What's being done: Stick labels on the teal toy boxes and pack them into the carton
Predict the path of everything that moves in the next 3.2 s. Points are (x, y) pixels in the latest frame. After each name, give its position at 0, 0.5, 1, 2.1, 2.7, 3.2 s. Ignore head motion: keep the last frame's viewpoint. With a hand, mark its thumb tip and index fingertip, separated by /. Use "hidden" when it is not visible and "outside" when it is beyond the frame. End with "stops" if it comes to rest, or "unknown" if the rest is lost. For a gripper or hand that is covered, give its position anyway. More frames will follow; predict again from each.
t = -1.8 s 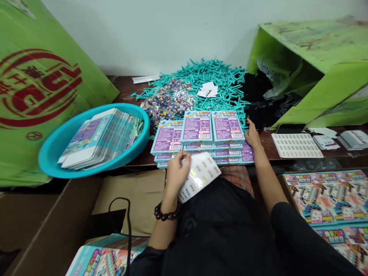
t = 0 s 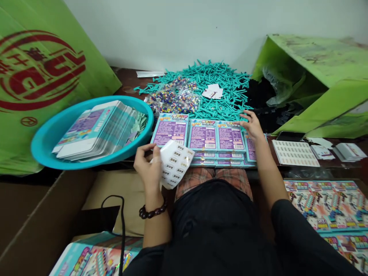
white label sheet: (174, 163) (199, 177) (203, 179) (203, 181) (203, 181) (165, 168)
left hand: (156, 147)/(156, 146) (198, 155)/(200, 154) (205, 158)/(207, 149) (206, 160)/(208, 148) (206, 160)/(208, 148) (147, 151)/(145, 147)
right hand: (240, 124)/(243, 112) (231, 118)/(234, 111) (231, 116)/(231, 113) (212, 118)/(209, 118) (209, 120)/(206, 122) (264, 145)/(264, 148)

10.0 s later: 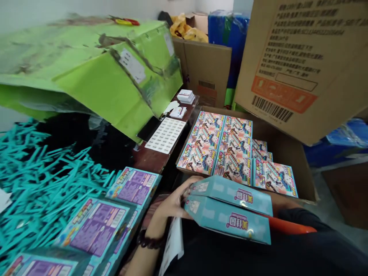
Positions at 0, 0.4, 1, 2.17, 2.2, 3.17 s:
white label sheet: (174, 244) (180, 230) (182, 227) (183, 227) stops
large printed cardboard carton: (305, 61) (305, 61) (305, 61) (305, 61) (305, 61) (316, 29)
pair of teal toy boxes: (230, 209) (258, 150) (277, 150) (266, 153) stops
left hand: (194, 215)/(200, 180) (193, 184)/(193, 177) (189, 180)/(190, 180) (194, 182)/(193, 183) stops

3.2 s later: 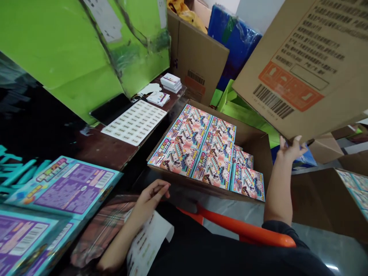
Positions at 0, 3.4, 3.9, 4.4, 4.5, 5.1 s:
white label sheet: (149, 242) (114, 232) (109, 234) outside outside (179, 215)
large printed cardboard carton: (308, 65) (292, 77) stops
teal toy box: hidden (267, 138) (246, 159) (249, 162) stops
teal toy box: (69, 187) (69, 187) (73, 186) (118, 181) (138, 181) (176, 140)
left hand: (169, 186)/(169, 188) (97, 190)/(94, 189) (112, 197)/(98, 186) (75, 220)/(63, 207) (97, 216)/(92, 200) (163, 169)/(152, 157)
right hand: (297, 136)/(300, 143) (280, 141)/(278, 140) (251, 158)/(254, 157) (208, 173)/(201, 154) (198, 189)/(193, 161) (211, 160)/(208, 151)

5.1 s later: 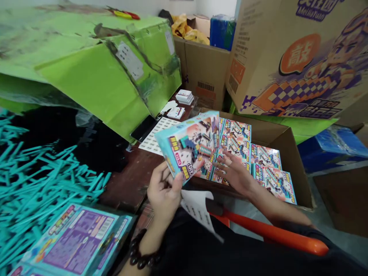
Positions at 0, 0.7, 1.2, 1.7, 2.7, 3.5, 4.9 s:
white label sheet: (200, 211) (188, 213) (176, 220) outside outside outside outside
teal toy box: (191, 146) (283, 153) (269, 156) hidden hidden hidden hidden
left hand: (182, 171)/(174, 162) (171, 178)/(168, 173) (162, 190)/(159, 181) (126, 242)/(118, 223) outside outside outside
right hand: (224, 161)/(222, 153) (292, 147)/(289, 141) (268, 151)/(266, 146) unknown

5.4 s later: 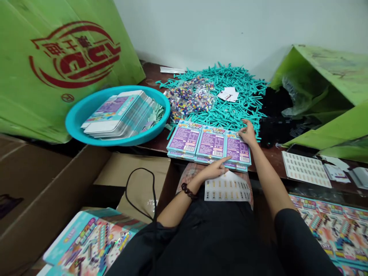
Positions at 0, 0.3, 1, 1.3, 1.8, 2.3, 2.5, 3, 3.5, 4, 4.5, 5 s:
white label sheet: (227, 189) (226, 188) (219, 185) (218, 186) (204, 180) (195, 182) (181, 171) (176, 169) (195, 167) (209, 181) (219, 186) (214, 182)
teal toy box: (185, 139) (185, 139) (185, 139) (185, 139) (185, 139) (185, 139) (185, 139) (185, 139) (196, 126) (212, 137) stops
left hand: (228, 171)/(231, 158) (225, 171)/(231, 159) (217, 168)/(220, 154) (215, 169)/(219, 155) (201, 163)/(201, 148) (192, 162)/(192, 148) (173, 148)/(173, 143) (175, 143)/(171, 143) (190, 138)/(188, 136) (210, 154)/(206, 158) (212, 174)/(207, 165) (211, 168)/(209, 170)
right hand: (239, 132)/(241, 121) (240, 133)/(239, 121) (219, 126)/(219, 118) (219, 126)/(217, 119) (198, 121)/(197, 122) (194, 124)/(194, 125) (204, 121)/(206, 119) (246, 147)/(248, 148) (230, 141)/(229, 138) (214, 176)/(213, 159) (226, 175)/(220, 174) (226, 175)/(221, 175)

